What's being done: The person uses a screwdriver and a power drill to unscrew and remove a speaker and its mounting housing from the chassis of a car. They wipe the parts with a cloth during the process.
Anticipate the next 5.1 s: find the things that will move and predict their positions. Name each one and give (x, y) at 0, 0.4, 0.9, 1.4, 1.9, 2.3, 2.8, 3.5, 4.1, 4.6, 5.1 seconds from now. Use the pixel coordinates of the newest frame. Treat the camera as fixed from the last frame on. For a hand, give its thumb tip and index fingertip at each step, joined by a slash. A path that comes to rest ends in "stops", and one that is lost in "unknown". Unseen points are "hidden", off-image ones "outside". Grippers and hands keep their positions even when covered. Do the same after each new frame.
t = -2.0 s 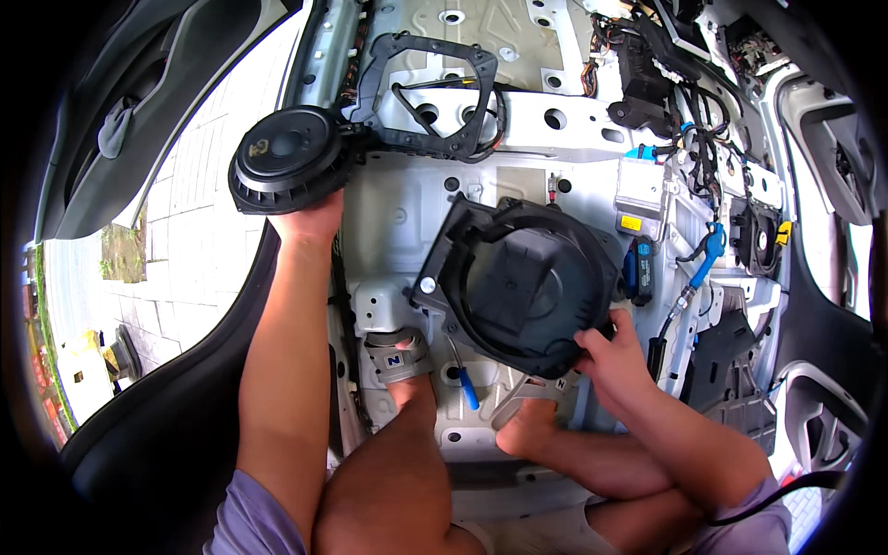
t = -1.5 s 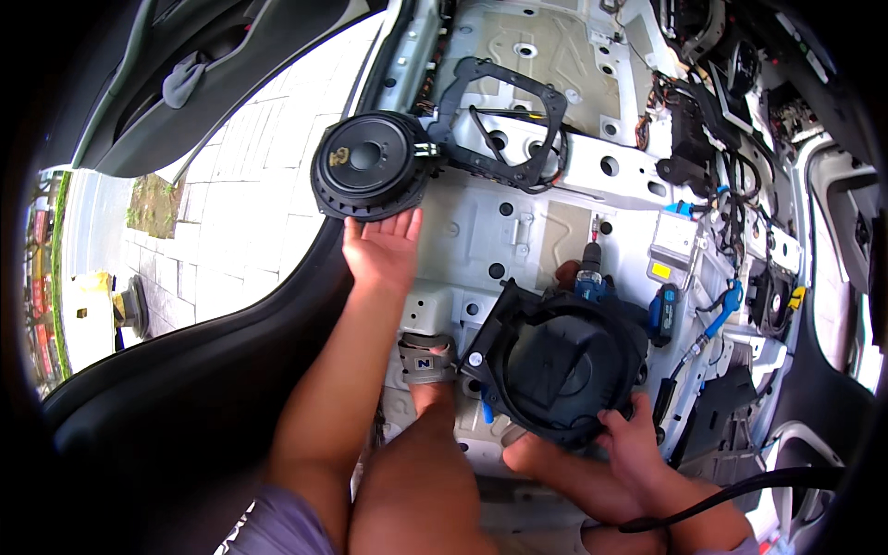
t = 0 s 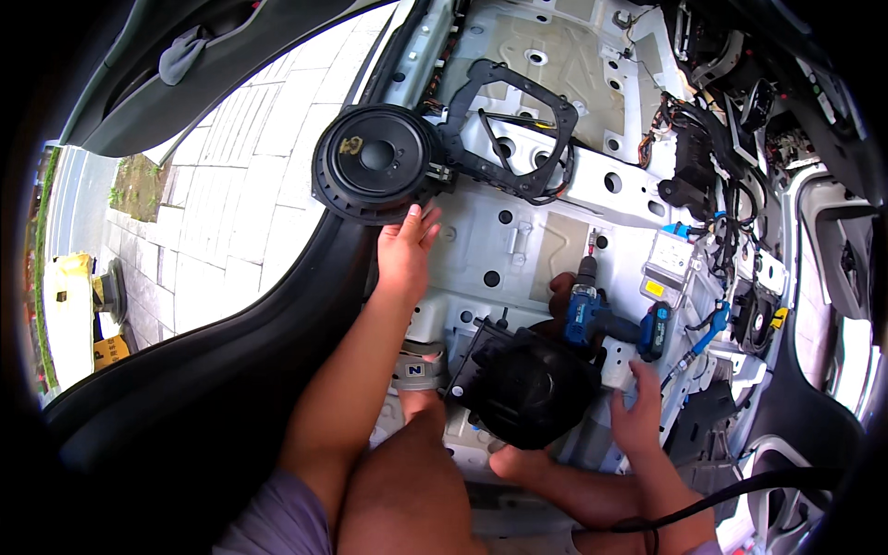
black plastic speaker housing: (524, 386) (524, 386) (522, 385) (554, 395) (667, 425) (570, 464) (629, 391) (571, 389) (505, 389) (562, 350) (685, 475)
brown cloth: (561, 296) (561, 296) (561, 296) (561, 296) hidden hidden hidden hidden hidden (728, 491) outside
left hand: (417, 207)/(418, 201) (413, 207)/(412, 201) (471, 252)/(475, 243) (496, 297)/(504, 333) unknown
right hand: (614, 396)/(628, 367) (605, 390)/(610, 376) (576, 398)/(593, 386) (642, 397)/(645, 383) (778, 386)/(773, 363) (678, 360)/(688, 348) (622, 402)/(625, 377) (631, 305)/(642, 283) (555, 352)/(565, 330) (780, 460)/(780, 441) outside

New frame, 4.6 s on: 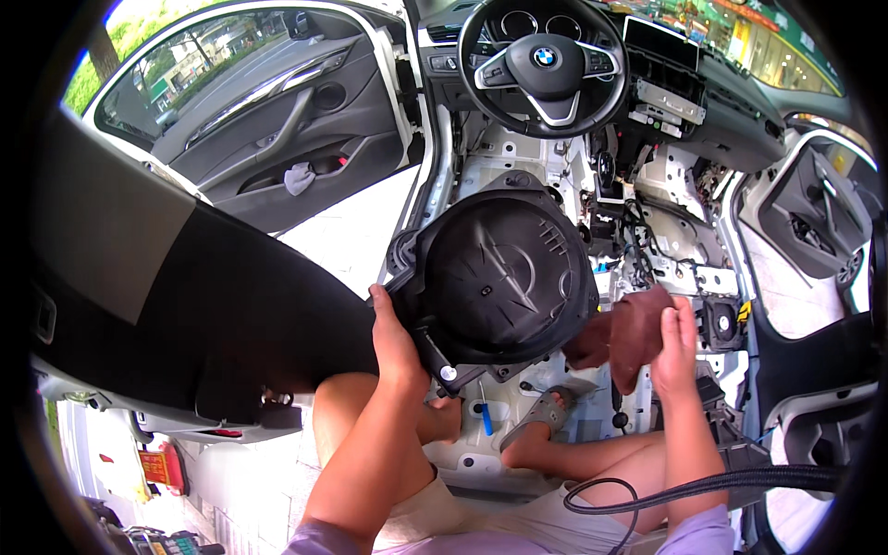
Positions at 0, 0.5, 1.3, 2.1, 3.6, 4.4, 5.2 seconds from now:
black plastic speaker housing: (493, 280) (559, 310) (511, 331) (512, 352) (500, 300) (538, 332) (514, 296)
brown cloth: (624, 334) (498, 300) (496, 352) (524, 306) (582, 287) (520, 335) (526, 319)
left hand: (375, 289)/(415, 284) (429, 296)/(447, 313) (444, 295)/(438, 301) (447, 296)/(455, 296) (410, 276)/(404, 258) (458, 316)/(444, 298) (476, 322)/(461, 324)
right hand: (665, 311)/(657, 303) (463, 345)/(453, 317) (496, 382)/(490, 378) (531, 331)/(519, 308) (578, 342)/(577, 327) (495, 362)/(479, 341) (518, 361)/(517, 327)

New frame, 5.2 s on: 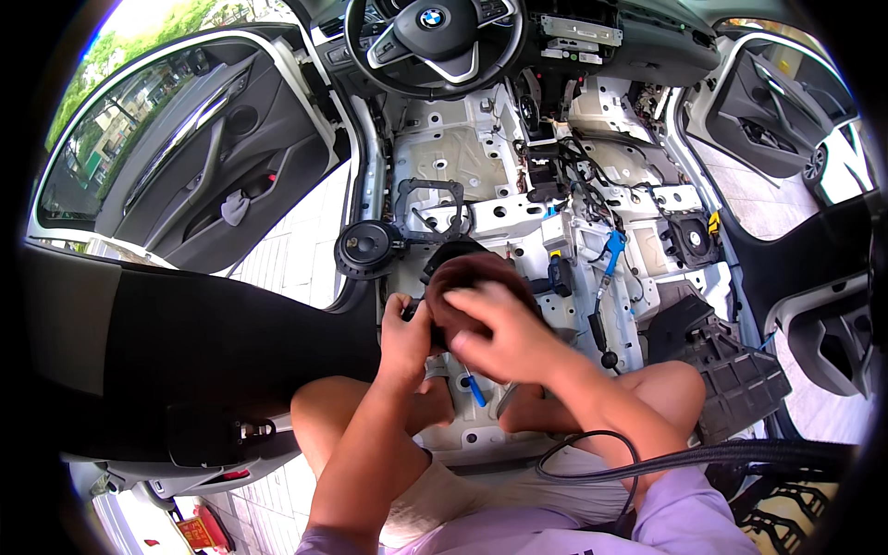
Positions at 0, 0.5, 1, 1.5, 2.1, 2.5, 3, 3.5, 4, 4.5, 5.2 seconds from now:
black plastic speaker housing: (458, 264) (419, 272) (419, 261) (396, 379) (311, 536) (317, 513) (317, 530) (315, 532) (313, 527) (306, 530) (287, 525)
brown cloth: (475, 284) (471, 310) (492, 365) stops
blue air blow gun: (613, 246) (613, 246) (613, 246) (613, 246) outside outside outside outside (319, 553) outside outside
left hand: (426, 300)/(413, 306) (387, 281)/(369, 294) (326, 303)/(321, 293) (295, 468)/(293, 420) outside/(269, 550) outside/(292, 541) outside outside outside/(297, 549) outside/(289, 548) outside/(294, 543)
right hand: (472, 329)/(461, 295) (508, 351)/(491, 344) (602, 286)/(619, 282) (617, 235)/(610, 243) (466, 511)/(431, 503) outside/(370, 551) (372, 544)/(363, 537) (377, 537)/(370, 531) (374, 528)/(365, 519) (380, 531)/(374, 523) (371, 540)/(365, 524)

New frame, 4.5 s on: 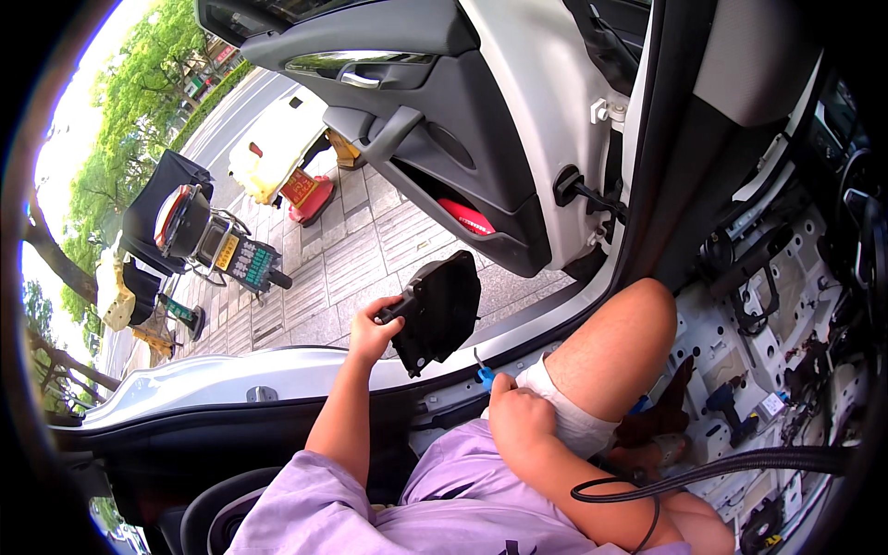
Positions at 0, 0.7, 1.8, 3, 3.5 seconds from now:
black plastic speaker housing: (437, 312) (439, 294) (434, 296) hidden (764, 542)
blue air blow gun: (487, 376) (498, 378) (561, 403) (707, 490) (716, 477)
left hand: (400, 322)/(399, 300) (412, 335)/(419, 308) (416, 309)/(425, 284) (759, 327)/(757, 280) (795, 506)/(788, 497)
right hand: (505, 397)/(514, 389) (503, 398)/(520, 385) (534, 408)/(543, 401) (649, 433)/(669, 410) (691, 424)/(685, 418)

